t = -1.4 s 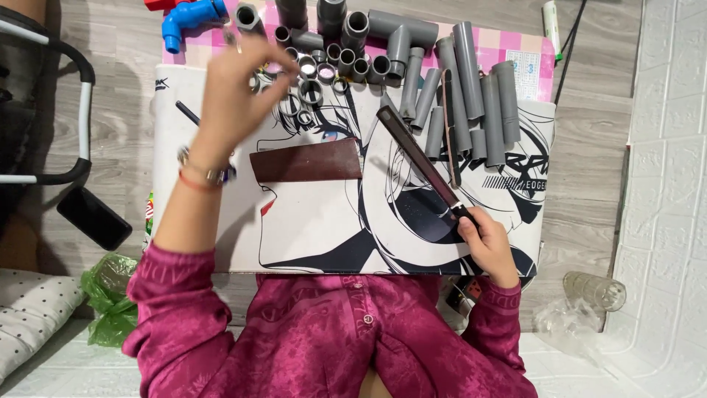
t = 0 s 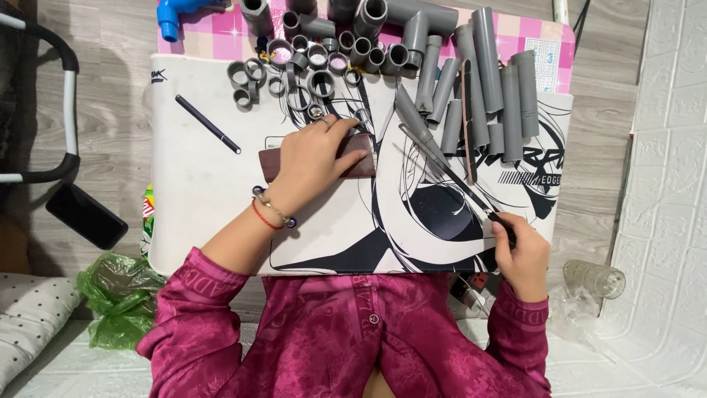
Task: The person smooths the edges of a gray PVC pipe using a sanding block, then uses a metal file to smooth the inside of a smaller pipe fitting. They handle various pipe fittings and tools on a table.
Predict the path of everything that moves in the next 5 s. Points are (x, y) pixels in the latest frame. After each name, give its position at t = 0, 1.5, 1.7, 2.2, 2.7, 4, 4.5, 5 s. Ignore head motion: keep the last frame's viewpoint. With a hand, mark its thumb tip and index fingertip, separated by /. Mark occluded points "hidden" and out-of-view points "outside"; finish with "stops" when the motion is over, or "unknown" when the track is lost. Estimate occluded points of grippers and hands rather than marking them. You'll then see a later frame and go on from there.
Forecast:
long metal blade tool with black handle: (462, 186) (439, 192) (439, 191) (437, 191) (464, 199) (440, 194) stops
small gray PVC ring: (359, 125) (355, 163) stops
left hand: (360, 154)/(351, 125) (349, 170)/(349, 156) stops
right hand: (497, 223)/(498, 217) (481, 201)/(479, 201) (477, 199)/(476, 199) (475, 198)/(473, 199) (494, 212)/(498, 196) (480, 201)/(479, 201) stops

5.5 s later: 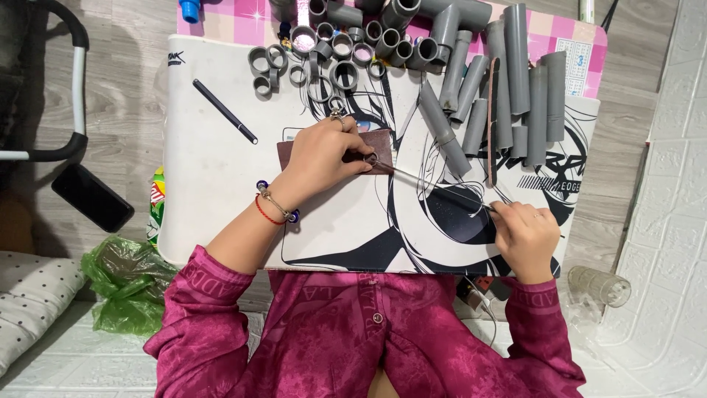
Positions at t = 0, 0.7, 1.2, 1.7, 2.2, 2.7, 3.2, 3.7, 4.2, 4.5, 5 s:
long metal blade tool with black handle: (455, 196) (555, 190) (560, 155) stops
small gray PVC ring: (371, 159) (372, 157) (371, 157) (371, 155) (375, 153) (369, 163) (381, 150) (373, 157) (368, 154) (386, 149) (381, 152)
left hand: (365, 167)/(365, 153) (364, 164)/(366, 151) (366, 159)/(361, 152) (364, 178)/(368, 134) stops
right hand: (493, 205)/(493, 204) (561, 209)/(567, 199) (569, 184)/(585, 166) (373, 163)/(379, 149) (364, 158)/(378, 144) (361, 171)/(371, 154) (376, 158)/(377, 146) (370, 162)/(373, 151) (366, 159)/(367, 147) (377, 162)/(382, 154) (382, 155)/(382, 159)

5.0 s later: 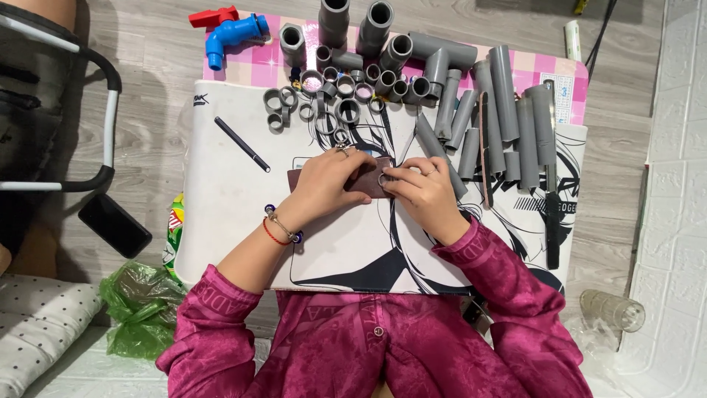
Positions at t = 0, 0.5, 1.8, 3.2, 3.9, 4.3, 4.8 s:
small gray PVC ring: (384, 179) (366, 172) hidden hidden hidden hidden hidden
left hand: (369, 202)/(369, 163) (366, 201)/(368, 163) (364, 202)/(367, 159) (365, 202)/(368, 157) (363, 198)/(369, 154) (352, 147)/(337, 81) (304, 54)/outside
right hand: (386, 182)/(386, 185) (380, 175)/(364, 168) (354, 238)/(360, 175) (365, 235)/(380, 172) (356, 242)/(366, 178) (360, 227)/(374, 167) (361, 217)/(372, 166)

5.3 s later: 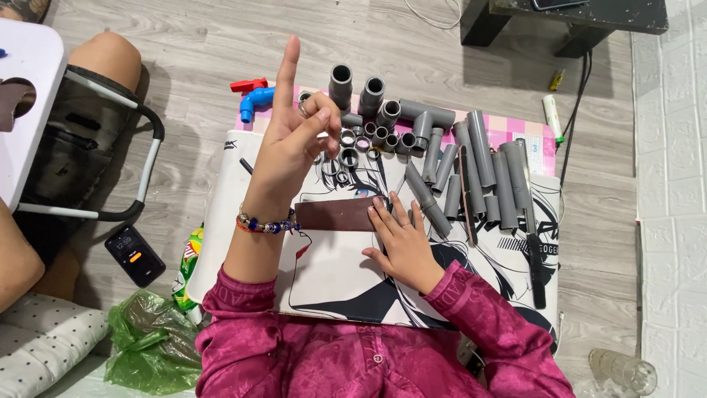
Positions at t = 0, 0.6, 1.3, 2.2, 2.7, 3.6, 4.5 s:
left hand: (330, 113)/(292, 42) (367, 168)/(391, 106) (370, 170)/(388, 125) (374, 225)/(358, 204) stops

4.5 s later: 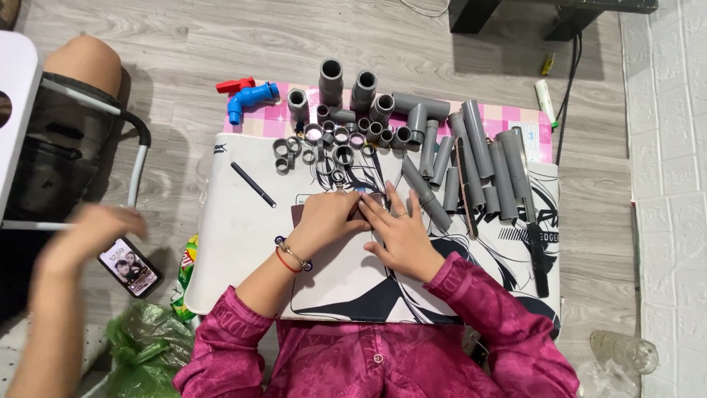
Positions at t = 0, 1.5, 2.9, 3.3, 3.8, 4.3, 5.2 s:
left hand: (368, 228)/(353, 206) (367, 227)/(351, 209) (368, 229)/(350, 212) (303, 109)/(264, 32) (358, 232)/(345, 220) (356, 223)/(345, 213) (358, 223)/(345, 212)

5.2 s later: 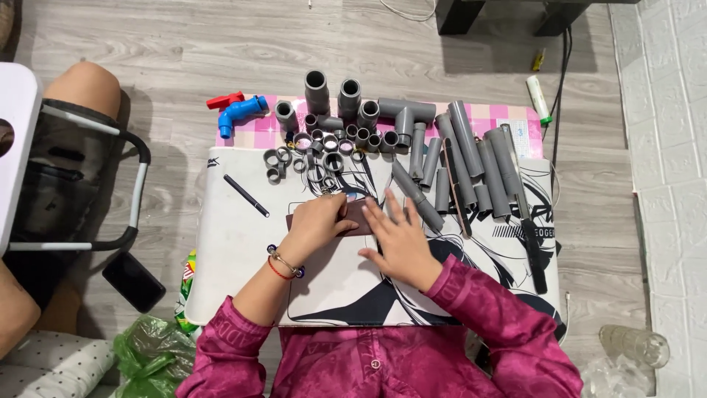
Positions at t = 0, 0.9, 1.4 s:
left hand: (351, 226)/(338, 216) (353, 197)/(337, 203) (346, 185)/(336, 191)
right hand: (356, 254)/(363, 209) (367, 230)/(356, 218) (368, 227)/(362, 215)

